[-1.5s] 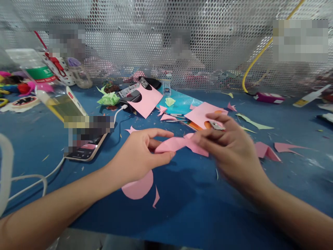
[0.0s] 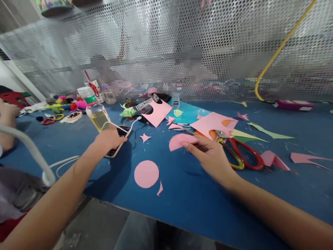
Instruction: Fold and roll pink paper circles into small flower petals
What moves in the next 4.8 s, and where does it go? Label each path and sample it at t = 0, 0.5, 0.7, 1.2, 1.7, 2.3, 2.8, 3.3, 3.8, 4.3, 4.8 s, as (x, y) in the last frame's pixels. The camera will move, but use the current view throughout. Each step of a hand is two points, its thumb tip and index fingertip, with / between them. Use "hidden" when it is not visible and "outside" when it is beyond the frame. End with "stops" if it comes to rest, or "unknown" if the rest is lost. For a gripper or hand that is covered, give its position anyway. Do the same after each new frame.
pink paper circle: (182, 141) (186, 140) (182, 145) (177, 145) (174, 146) (173, 147) (174, 145) (175, 154) stops
white charging cable: (104, 126) (112, 149) stops
left hand: (129, 138)/(117, 135) (182, 142)/(185, 147) (178, 144)/(182, 147) (174, 148)/(167, 148) (173, 148)/(171, 142) (173, 139)/(170, 137) (171, 142)/(168, 142) (173, 152)/(180, 141) (175, 153)/(181, 148) (176, 152)/(177, 157) (176, 149)/(177, 154)
right hand: (184, 143)/(183, 146) (183, 142)/(180, 143) (182, 144)/(181, 146) (183, 151)/(182, 138) (190, 148)/(183, 148) (183, 150)/(177, 145) (182, 150)/(181, 142) (181, 157)/(174, 152) (182, 153)/(177, 150) (178, 152)/(178, 147) (179, 152)/(180, 144)

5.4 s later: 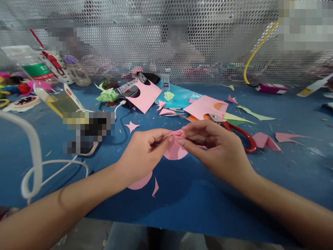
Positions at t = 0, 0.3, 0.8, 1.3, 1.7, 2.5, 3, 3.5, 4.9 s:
pink paper circle: (175, 145) (175, 145) (177, 141) (177, 138) (171, 143) (175, 144) (175, 143) (174, 144) (175, 147)
left hand: (175, 139)/(181, 135) (173, 139)/(180, 136) (172, 137)/(177, 130) (174, 136)/(177, 129) (171, 135)/(173, 130) (170, 143)/(176, 132) (170, 141)/(174, 133) (170, 138)/(178, 133) (176, 140)/(179, 138)
right hand: (180, 142)/(183, 131) (180, 141)/(182, 133) (180, 143)/(186, 126) (184, 140)/(192, 122) (185, 147)/(179, 136) (181, 143)/(183, 133) (183, 142)/(184, 133) (182, 144)/(179, 143) (182, 142)/(178, 135)

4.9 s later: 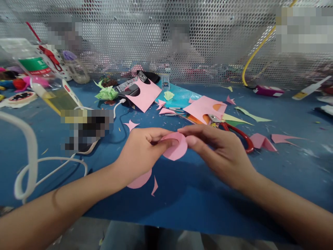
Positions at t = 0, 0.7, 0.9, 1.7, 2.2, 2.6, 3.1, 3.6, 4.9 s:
pink paper circle: (175, 146) (174, 144) (177, 139) (177, 140) (177, 144) (178, 142) (175, 136) (177, 147) (195, 135)
left hand: (177, 139)/(179, 137) (180, 140)/(182, 136) (177, 135)/(181, 132) (174, 140)/(176, 134) (175, 143)/(180, 144) (173, 144)/(181, 146) (171, 133)/(171, 130) (175, 137)/(172, 136) (175, 152)/(176, 145)
right hand: (183, 141)/(178, 134) (180, 141)/(177, 143) (183, 137)/(180, 138) (183, 141)/(176, 140) (185, 149)/(177, 151) (183, 141)/(174, 142) (179, 137)/(173, 127) (176, 139)/(174, 138) (203, 134)/(200, 132)

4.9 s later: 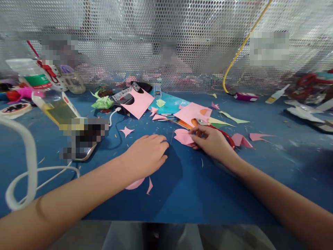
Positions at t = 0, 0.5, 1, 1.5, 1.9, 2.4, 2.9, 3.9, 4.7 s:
pink paper circle: (135, 183) (135, 183) (135, 183) (135, 183) (124, 192) (130, 190) (131, 197) (155, 128) (165, 134)
left hand: (167, 153)/(168, 147) (183, 139)/(184, 143) (185, 140)/(185, 145) (160, 151)/(156, 138) (138, 182)/(135, 165) (130, 199)/(134, 182) (128, 204)/(145, 174) (167, 128)/(166, 128) (162, 137)/(161, 139)
right hand: (192, 137)/(189, 135) (192, 138)/(186, 139) (191, 141)/(184, 144) (194, 138)/(187, 136) (159, 164)/(151, 164) (162, 163)/(152, 165) (165, 161)/(156, 162) (160, 139)/(161, 136) (171, 134)/(166, 134)

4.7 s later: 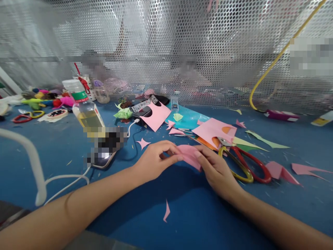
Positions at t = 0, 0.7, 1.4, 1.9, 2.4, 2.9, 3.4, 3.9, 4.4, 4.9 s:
pink paper circle: (189, 156) (189, 159) (187, 172) (185, 160) (185, 157) (219, 131) (195, 157) (194, 158) (189, 159) (185, 168)
left hand: (184, 157)/(182, 158) (186, 158)/(186, 157) (185, 176)/(179, 170) (182, 167)/(171, 158) (184, 164)/(167, 156) (182, 160)/(169, 156) (186, 158)/(183, 158) (191, 172)/(188, 170) (186, 150)/(191, 165) (182, 165)/(181, 161)
right hand: (193, 154)/(186, 151) (190, 160)/(184, 158) (185, 173)/(184, 177) (189, 164)/(192, 148) (192, 162)/(189, 150) (207, 145)/(206, 147) (198, 160)/(196, 161) (195, 162)/(195, 145) (199, 162)/(194, 147) (200, 168)/(195, 173)

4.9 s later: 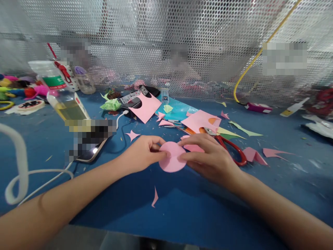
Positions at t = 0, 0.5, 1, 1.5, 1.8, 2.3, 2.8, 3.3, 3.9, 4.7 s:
pink paper circle: (172, 157) (162, 162) (166, 166) (166, 162) (165, 162) (165, 162) (163, 162) (162, 161) (162, 161) (165, 162)
left hand: (170, 154)/(169, 151) (161, 157)/(159, 153) (166, 178)/(159, 173) (162, 170)/(158, 173) (161, 168)/(158, 174) (161, 170)/(160, 175) (146, 169)/(151, 173) (161, 191)/(167, 180) (165, 189)/(168, 178) (173, 192)/(177, 181)
right hand: (186, 156)/(181, 161) (173, 178)/(169, 171) (175, 176)/(169, 175) (172, 164)/(177, 171) (171, 164)/(177, 170) (169, 162)/(178, 168) (169, 162)/(175, 167) (170, 162)/(174, 166) (173, 163)/(175, 168) (182, 182)/(172, 181)

